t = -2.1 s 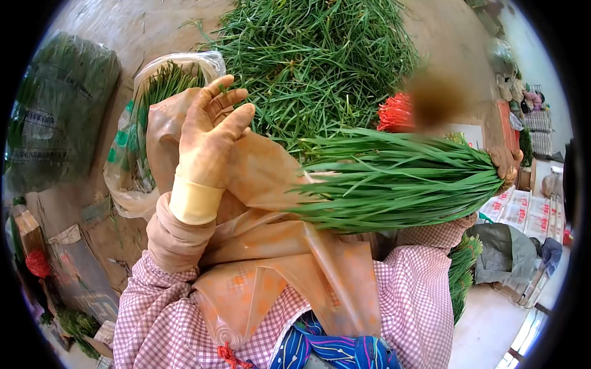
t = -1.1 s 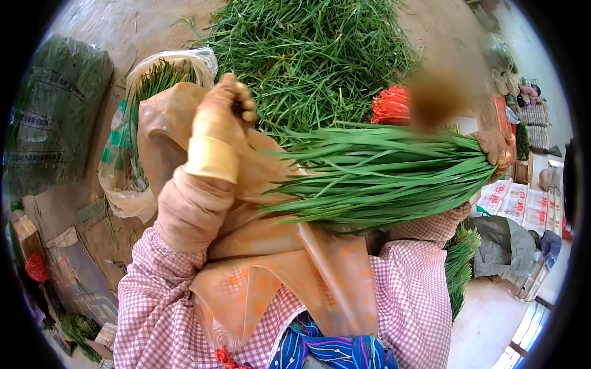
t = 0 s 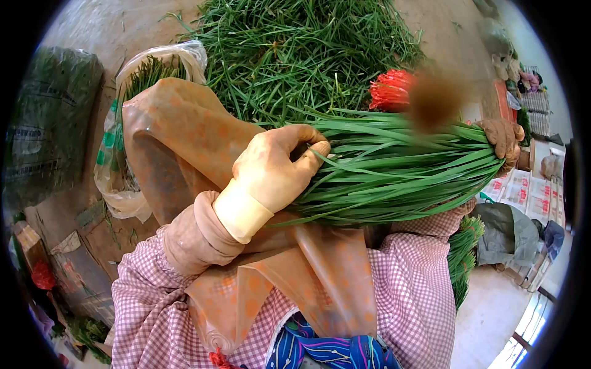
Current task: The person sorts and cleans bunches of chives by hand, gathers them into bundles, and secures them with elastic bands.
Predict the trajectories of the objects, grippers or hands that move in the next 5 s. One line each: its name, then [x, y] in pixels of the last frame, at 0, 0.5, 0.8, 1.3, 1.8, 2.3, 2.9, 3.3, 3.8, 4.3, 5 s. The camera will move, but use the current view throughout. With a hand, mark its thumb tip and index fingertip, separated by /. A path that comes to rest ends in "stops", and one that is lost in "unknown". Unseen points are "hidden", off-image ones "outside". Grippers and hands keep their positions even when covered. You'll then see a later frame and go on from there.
bunch of green chives: [402, 169] [403, 171] [397, 163] [392, 69] [235, 76] [189, 90] [170, 154] [174, 154] [181, 152] [183, 147] [184, 147]
left hand: [324, 151]/[315, 143] [336, 150]/[323, 141] [305, 123]/[299, 116] [296, 117]/[330, 152] [219, 197]/[247, 138] [180, 245]/[202, 192] [169, 267]/[176, 237] [167, 266]/[177, 232] [161, 264]/[176, 229] [164, 266]/[182, 229] [165, 263]/[185, 222]
right hand: [516, 149]/[518, 139] [517, 150]/[519, 142] [516, 147]/[520, 138] [318, 172]/[318, 148] [187, 240]/[180, 230] [173, 287]/[158, 281] [363, 85]/[343, 82] [296, 58]/[292, 80] [294, 40]/[276, 48] [286, 32]/[276, 32] [240, 56]/[235, 51]

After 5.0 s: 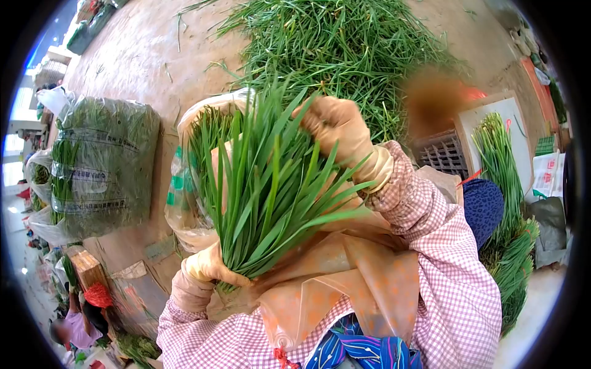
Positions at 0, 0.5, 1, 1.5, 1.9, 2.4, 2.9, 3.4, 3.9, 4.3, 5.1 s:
bunch of green chives: [263, 194] [268, 199] [270, 197] [267, 195] [262, 201] [263, 192] [271, 193] [287, 198] [298, 203] [294, 204] [293, 206]
left hand: [249, 290]/[268, 256] [254, 291]/[273, 249] [255, 290]/[274, 243] [253, 289]/[269, 239] [252, 292]/[269, 248] [246, 290]/[261, 261] [247, 293]/[263, 255] [259, 288]/[272, 251] [265, 290]/[273, 255] [261, 289]/[272, 244] [265, 290]/[277, 248]
right hand: [301, 114]/[295, 109] [309, 178]/[309, 149] [320, 133]/[318, 131] [297, 172]/[294, 172] [275, 199]/[266, 185] [398, 83]/[383, 85] [343, 98]/[344, 96] [334, 103]/[329, 106] [362, 121]/[351, 122] [320, 147]/[323, 145] [377, 167]/[371, 152]

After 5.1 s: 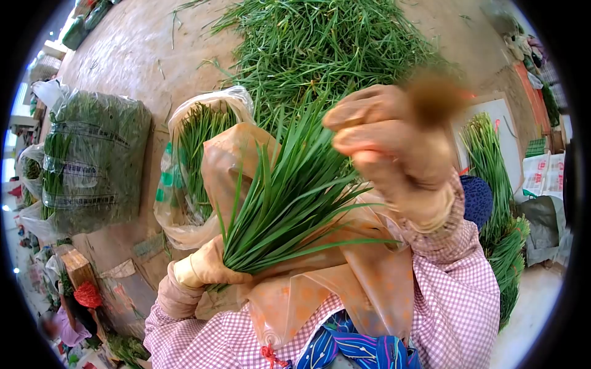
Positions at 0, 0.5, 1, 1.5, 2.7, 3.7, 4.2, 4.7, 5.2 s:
bunch of green chives: [282, 198] [278, 203] [273, 194] [269, 184] [271, 152] [282, 163] [303, 172] [296, 168] [289, 160]
left hand: [254, 284]/[266, 241] [253, 283]/[265, 244] [240, 285]/[262, 240] [238, 283]/[259, 245] [265, 265]/[274, 251] [272, 278]/[285, 255] [290, 276]/[298, 257] [295, 270]/[302, 251] [285, 274]/[297, 236]
right hand: [364, 149]/[359, 136] [304, 163]/[303, 152] [363, 87]/[357, 86] [340, 77]/[334, 83] [336, 151]/[332, 155] [340, 157]/[336, 135] [443, 101]/[436, 96] [349, 161]/[351, 154] [339, 228]/[328, 205]

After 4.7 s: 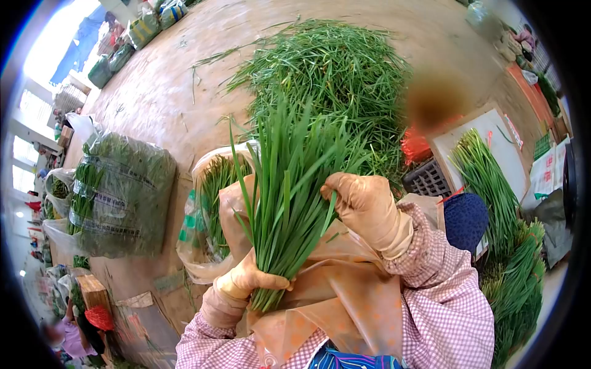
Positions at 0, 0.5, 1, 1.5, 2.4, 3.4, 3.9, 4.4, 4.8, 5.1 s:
bunch of green chives: [288, 203] [284, 198] [235, 235] [239, 238] [243, 230] [235, 238] [311, 196] [397, 199] [527, 270] [517, 280]
left hand: [288, 284]/[296, 270] [281, 289]/[292, 259] [245, 307]/[260, 279] [244, 302]/[259, 289] [249, 300]/[262, 285] [254, 299]/[264, 258] [277, 272]/[289, 246] [435, 208]/[412, 210] [496, 198]/[488, 194] [493, 213]/[486, 198]
right hand: [324, 193]/[326, 187] [311, 240]/[298, 221] [253, 264]/[243, 246] [248, 214]/[240, 187] [264, 213]/[257, 208] [269, 227]/[269, 217] [270, 270]/[237, 260] [403, 224]/[410, 178] [533, 281]/[542, 232] [525, 286]/[529, 249]

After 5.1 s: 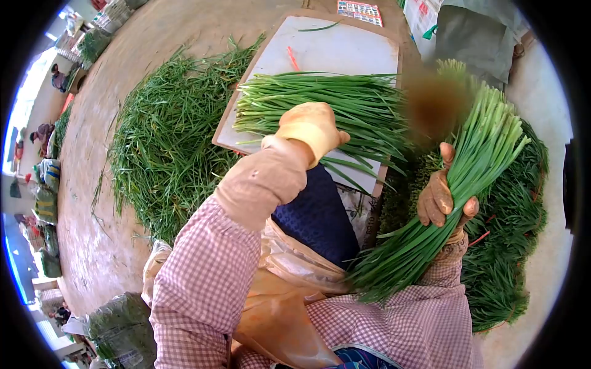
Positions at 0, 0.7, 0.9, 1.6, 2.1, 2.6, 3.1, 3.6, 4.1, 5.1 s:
bunch of green chives: [448, 203] [419, 180] [410, 188] [295, 102] [321, 120] [311, 115] [290, 100] [289, 103] stops
bunch of green chives: [332, 101] [332, 101] [332, 101] [332, 101] [332, 101] [332, 101] [304, 110] [301, 108] [297, 111] [293, 112]
left hand: [345, 137]/[321, 131] [206, 182]/[199, 175] [263, 228]/[258, 207] [320, 161]/[320, 156] [259, 219]/[266, 216] [267, 182]/[274, 171] [253, 177]/[252, 169] [253, 190]/[256, 190] [241, 142]/[240, 141] [252, 143]/[249, 141]
right hand: [471, 202]/[440, 139] [442, 172]/[404, 129] [433, 177]/[391, 132] [309, 138]/[301, 115] [311, 126]/[314, 113] [305, 125]/[306, 121] [298, 122]/[287, 72] [299, 136]/[282, 83] stops

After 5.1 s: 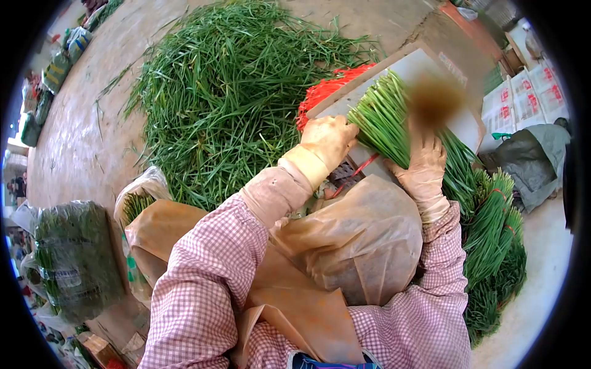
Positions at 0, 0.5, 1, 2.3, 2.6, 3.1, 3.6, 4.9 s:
bunch of green chives: [406, 138] [415, 139] [415, 139] [415, 139] [415, 139] [415, 139] [415, 139] [420, 169]
bunch of green chives: [404, 143] [414, 140] [414, 140] [414, 140] [414, 140] [414, 140] [414, 140] [418, 169]
red plastic tie: [366, 163] [356, 170] [361, 179] [385, 170] [431, 90] [425, 89] [408, 169] [409, 141]
left hand: [351, 143]/[346, 138] [349, 131]/[350, 127] [352, 130]/[352, 124] [384, 171]/[385, 162] [375, 171]/[375, 165] [372, 177]/[373, 168] [400, 173]/[398, 166] [406, 152]/[402, 153]
right hand: [390, 161]/[413, 115] [375, 174]/[366, 164] [370, 178]/[371, 174] [406, 102]/[411, 105] [446, 86]/[445, 88] [419, 100]/[424, 102] [421, 120]/[423, 114] [422, 145]/[418, 139]

